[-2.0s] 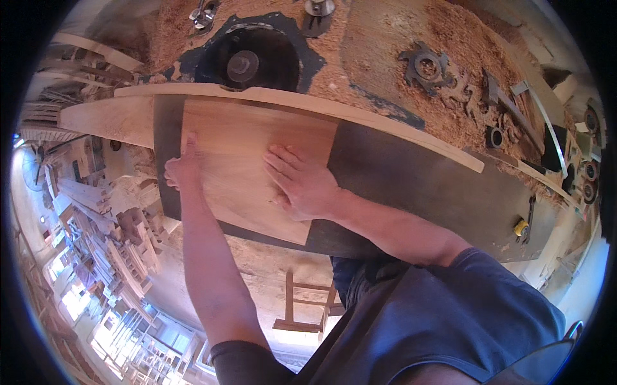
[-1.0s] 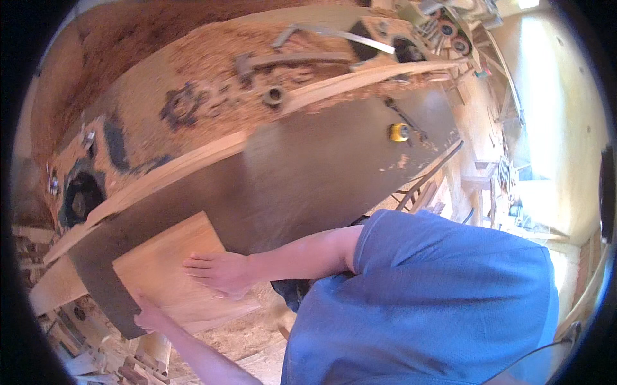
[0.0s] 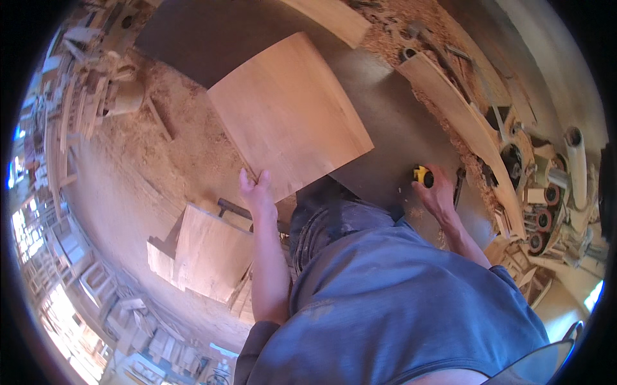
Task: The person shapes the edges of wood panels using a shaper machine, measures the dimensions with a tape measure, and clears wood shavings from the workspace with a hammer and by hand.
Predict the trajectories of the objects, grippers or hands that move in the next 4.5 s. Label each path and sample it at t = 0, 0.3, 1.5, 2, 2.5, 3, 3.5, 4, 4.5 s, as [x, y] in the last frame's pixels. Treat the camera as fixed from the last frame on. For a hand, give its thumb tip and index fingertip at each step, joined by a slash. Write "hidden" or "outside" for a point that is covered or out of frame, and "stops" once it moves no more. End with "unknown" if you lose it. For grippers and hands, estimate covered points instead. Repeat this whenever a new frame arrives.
yellow and black tape measure: [423, 176] [333, 171] [312, 191] [396, 85] [348, 109] [380, 81] [362, 89] [356, 85] [350, 86]
left hand: [264, 172]/[247, 166] [317, 176]/[308, 161] [309, 197]/[300, 171] [153, 250]/[151, 248] [225, 162]/[231, 155] [169, 201]/[173, 193] [227, 154]/[233, 148] [210, 163]/[213, 158] [260, 139]/[259, 138]
right hand: [417, 185]/[425, 167] [337, 182]/[338, 160] [319, 203]/[314, 184] [396, 90]/[396, 89] [346, 111]/[353, 109] [377, 82]/[379, 80] [364, 89]/[367, 88] [357, 86]/[360, 86] [354, 88]/[357, 86]

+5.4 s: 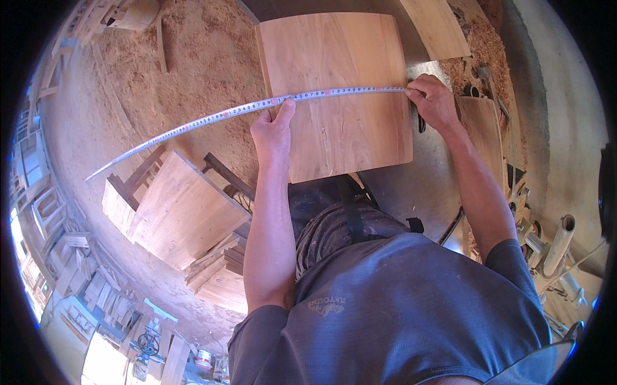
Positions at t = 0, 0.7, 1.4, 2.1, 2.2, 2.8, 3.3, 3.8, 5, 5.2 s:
left hand: [290, 101]/[291, 107] [289, 101]/[290, 108] [289, 101]/[290, 108] [289, 102]/[289, 106] [289, 102]/[290, 106] [288, 102]/[289, 108] [275, 104]/[274, 104] [269, 104]/[266, 105] [270, 107]/[265, 106] [278, 105]/[273, 108]

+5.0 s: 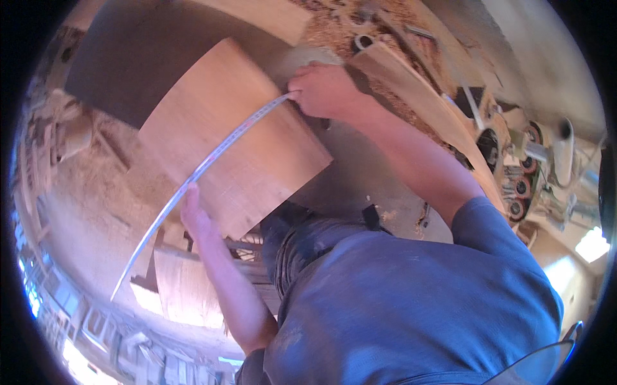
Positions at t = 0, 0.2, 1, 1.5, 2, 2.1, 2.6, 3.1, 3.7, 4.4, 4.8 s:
yellow and black tape measure: [306, 91] [317, 87] [309, 86] [309, 86] [310, 85] [311, 86] [309, 85] [308, 87] [314, 87] [324, 85] [315, 83]
left hand: [193, 182]/[194, 178] [198, 177]/[200, 177] [200, 173]/[207, 176] [200, 173]/[207, 176] [200, 173]/[204, 173] [200, 174]/[204, 174] [194, 181]/[196, 176] [192, 181]/[193, 177] [194, 181]/[196, 176] [194, 176]/[198, 181] [176, 181]/[184, 175]
right hand: [299, 93]/[306, 94] [303, 88]/[310, 88] [307, 85]/[311, 83] [307, 86]/[311, 82] [308, 86]/[311, 84] [307, 87]/[310, 85] [297, 91]/[302, 88] [299, 94]/[305, 93] [303, 92]/[308, 90] [313, 88]/[320, 85] [302, 88]/[307, 87]

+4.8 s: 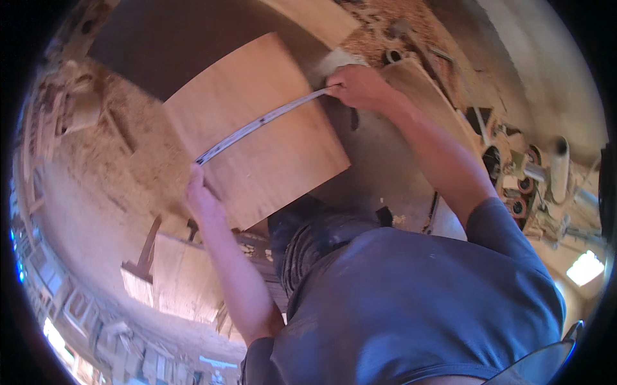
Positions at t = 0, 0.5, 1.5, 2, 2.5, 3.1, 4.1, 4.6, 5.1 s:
square light wood panel: [257, 130] [257, 130] [257, 131] [256, 133] [207, 153] [145, 253] [179, 299] [231, 319] [252, 331]
yellow and black tape measure: [343, 88] [340, 89] [362, 112] [412, 181] hidden hidden [429, 216] stops
left hand: [192, 165]/[201, 160] [193, 165]/[197, 160] [195, 170]/[209, 160] [224, 173]/[225, 169] [210, 196]/[209, 196] [175, 275]/[173, 265] [266, 305]/[268, 296] [362, 242]/[354, 222] [415, 275]/[390, 272]
right hand: [330, 90]/[334, 90] [326, 92]/[331, 93] [347, 109]/[352, 111] [406, 183]/[410, 171] [327, 190]/[311, 158] [174, 229]/[162, 209] [151, 252]/[154, 252] [208, 281]/[205, 278] [229, 296]/[222, 290]

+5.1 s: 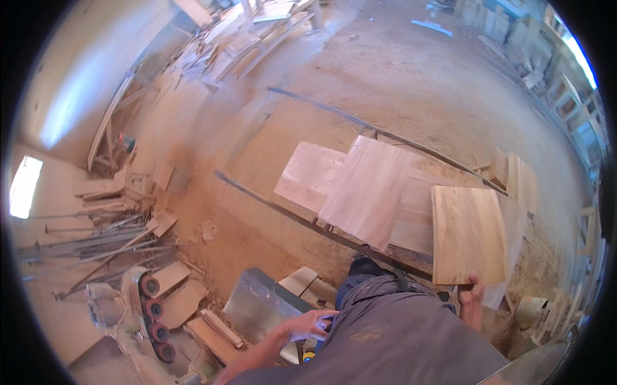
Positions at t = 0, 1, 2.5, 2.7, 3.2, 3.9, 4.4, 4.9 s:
square light wood panel: [469, 236] [429, 211] [269, 306] [264, 314] [245, 315] stops
wood panel with a dark knot: [415, 214] [415, 214] [415, 214] [415, 214] [415, 214] [442, 234] [452, 249] [486, 311]
left hand: [326, 339]/[339, 316] [355, 308]/[359, 281] [312, 282]/[287, 278] [303, 299]/[280, 288] [359, 238]/[353, 224] [403, 228]/[401, 232] [435, 216]/[429, 213] [494, 278]/[485, 279]
right hand: [472, 274]/[473, 263] [445, 248]/[440, 238] [321, 271]/[312, 261] [366, 257]/[362, 249] [443, 265]/[443, 263] [422, 258]/[419, 256] [458, 286]/[453, 282] [464, 351]/[461, 345]

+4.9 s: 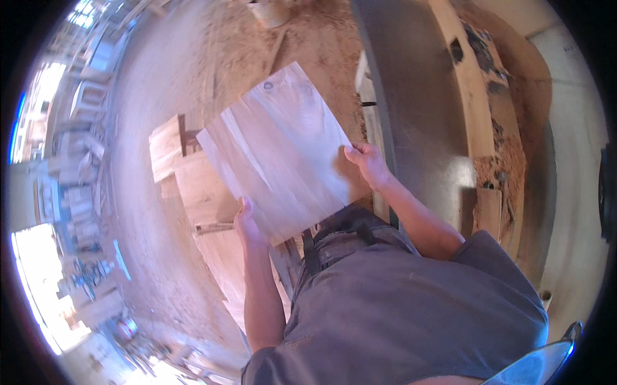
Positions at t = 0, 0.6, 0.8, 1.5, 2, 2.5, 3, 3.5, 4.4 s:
wood panel with a dark knot: [282, 154] [381, 94] [385, 92] [467, 76] [462, 120] [444, 122] [445, 114] [445, 110] [438, 89]
left hand: [244, 198]/[254, 192] [332, 103]/[337, 111] [341, 102]/[345, 108] [433, 169]/[437, 145] [385, 128]/[396, 132] [389, 103]/[370, 85] [426, 85]/[405, 68] [426, 78]/[403, 64] [421, 58]/[395, 48]
right hand: [344, 147]/[341, 155] [427, 186]/[428, 181] [417, 172]/[420, 164] [455, 133]/[464, 124] [449, 183]/[459, 167] [422, 174]/[426, 151] [431, 151]/[442, 141] [429, 140]/[442, 133] [424, 114]/[437, 110]

